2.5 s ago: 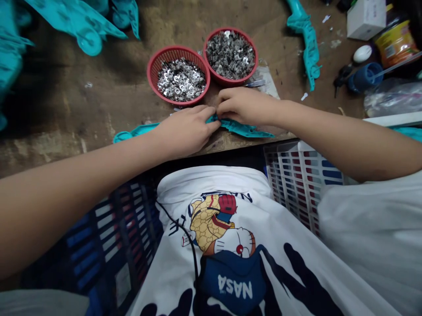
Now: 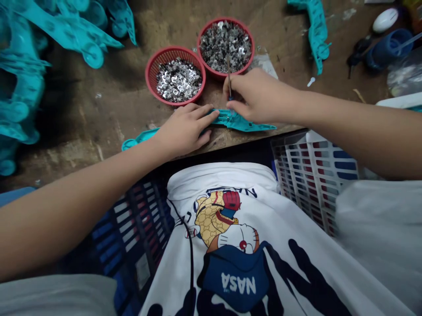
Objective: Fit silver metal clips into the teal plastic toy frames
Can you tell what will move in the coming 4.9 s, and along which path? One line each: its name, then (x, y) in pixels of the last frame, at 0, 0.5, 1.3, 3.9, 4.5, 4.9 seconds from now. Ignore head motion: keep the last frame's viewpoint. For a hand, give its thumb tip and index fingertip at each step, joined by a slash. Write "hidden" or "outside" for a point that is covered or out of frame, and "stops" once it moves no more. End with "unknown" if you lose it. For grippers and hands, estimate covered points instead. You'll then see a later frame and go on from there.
teal plastic toy frame: (221, 118) (224, 119) (221, 118) outside outside outside
teal plastic toy frame: hidden hidden hidden hidden outside (125, 28)
thin metal tool: (229, 81) (227, 94) stops
left hand: (209, 133)/(221, 113) (208, 132)/(226, 117) (208, 132)/(221, 113) (182, 120)/(184, 120) outside (133, 214)/(156, 218)
right hand: (232, 103)/(222, 97) (240, 101)/(237, 99) (228, 126)/(224, 111) outside (250, 66)/(246, 35) (243, 69)/outside

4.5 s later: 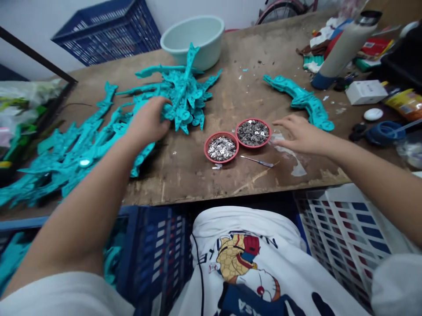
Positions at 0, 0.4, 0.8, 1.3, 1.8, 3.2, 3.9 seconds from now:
teal plastic toy frame: (169, 112) (219, 148) (243, 188) (246, 178) (235, 172) stops
thin metal tool: (258, 161) (258, 161) (258, 161) (253, 158) (256, 152) stops
left hand: (170, 115)/(172, 107) (189, 235)/(199, 243) (188, 214)/(211, 217) (226, 189)/(233, 191) (229, 171)/(240, 158) (222, 151)/(227, 151) (223, 149)/(221, 148)
right hand: (270, 142)/(268, 125) (265, 149)/(261, 104) (259, 186)/(260, 177) (270, 163)/(271, 162) (259, 135)/(258, 132) (261, 176)/(259, 175) (258, 167)/(264, 166)

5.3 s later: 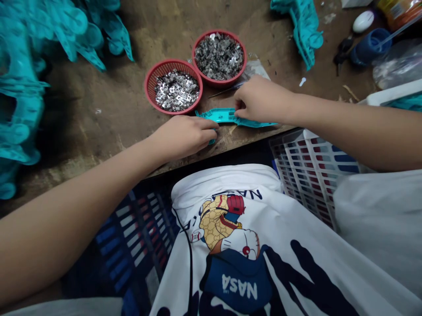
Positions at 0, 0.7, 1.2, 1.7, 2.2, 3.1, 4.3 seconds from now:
teal plastic toy frame: (211, 118) (218, 117) (210, 119) (221, 117) stops
thin metal tool: (228, 90) (228, 90) (228, 90) (228, 90) (227, 100) (225, 115) (228, 89)
left hand: (210, 138)/(211, 142) (213, 134)/(209, 136) (210, 137)/(208, 141) (214, 148)/(223, 133) (213, 148)/(222, 122) (209, 144)/(215, 111) (210, 142)/(219, 116)
right hand: (236, 115)/(234, 116) (244, 108)/(240, 114) (224, 130)/(209, 134) (224, 113)/(223, 117) unknown

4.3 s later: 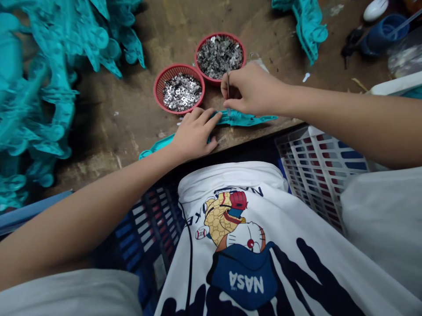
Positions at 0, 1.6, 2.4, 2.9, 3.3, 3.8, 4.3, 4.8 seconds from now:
teal plastic toy frame: (223, 118) outside outside outside outside stops
teal plastic toy frame: hidden hidden hidden hidden outside outside (150, 61) (202, 134)
thin metal tool: (228, 88) (234, 94) stops
left hand: (213, 140)/(222, 115) (213, 131)/(215, 130) (212, 137)/(215, 135) (198, 123)/(199, 122) outside/(87, 28) outside (225, 188)/(226, 179) (209, 151)/(226, 143)
right hand: (221, 110)/(222, 104) (304, 17)/outside (292, 25)/outside unknown

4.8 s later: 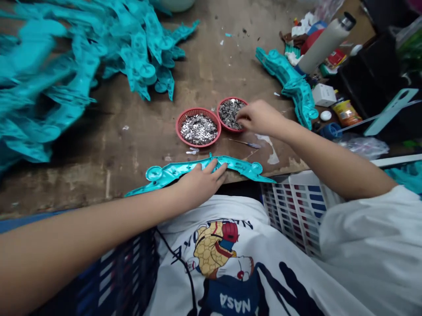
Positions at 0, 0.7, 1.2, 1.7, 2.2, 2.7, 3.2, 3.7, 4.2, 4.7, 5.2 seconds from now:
teal plastic toy frame: (208, 165) (209, 165) (209, 165) (208, 162) (208, 163) (207, 163) (207, 163) (226, 159) (222, 164) (223, 165) (223, 167)
left hand: (211, 182)/(225, 177) (210, 143)/(208, 146) (196, 137)/(200, 136) (195, 132)/(199, 130) (206, 133)/(206, 129) (205, 131)/(200, 121) (232, 149)/(218, 138) (216, 177)/(225, 163) (216, 166)/(217, 168) stops
right hand: (239, 122)/(234, 125) (238, 109)/(238, 109) (235, 157)/(236, 157) (233, 159)/(233, 157) (233, 159)/(231, 158) (234, 147)/(227, 146) (227, 147)/(218, 147) (224, 142)/(227, 140) (226, 154)/(226, 151) (225, 161)/(224, 163) (227, 162)/(223, 164)

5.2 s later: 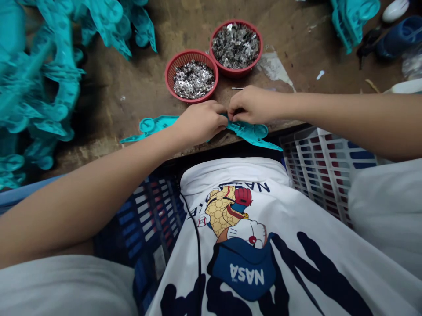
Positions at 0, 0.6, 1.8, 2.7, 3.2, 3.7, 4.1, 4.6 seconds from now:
teal plastic toy frame: (230, 126) (230, 126) (228, 116) (228, 116) (226, 117) (228, 121) (224, 132) (203, 132)
thin metal tool: (237, 89) (237, 89) (234, 109) (237, 85) (235, 84) (255, 74) stops
left hand: (222, 125)/(224, 130) (221, 126)/(224, 131) (221, 120)/(226, 116) (219, 121)/(227, 116) (217, 121)/(220, 117) (221, 121)/(217, 123) (214, 126)/(212, 130) (187, 85)/(202, 85)
right hand: (233, 119)/(229, 123) (233, 121)/(236, 122) (247, 110)/(246, 113) (238, 100)/(228, 102) (240, 100)/(231, 101) (238, 125)/(235, 116) (236, 140)/(229, 126) (247, 129)/(230, 116)

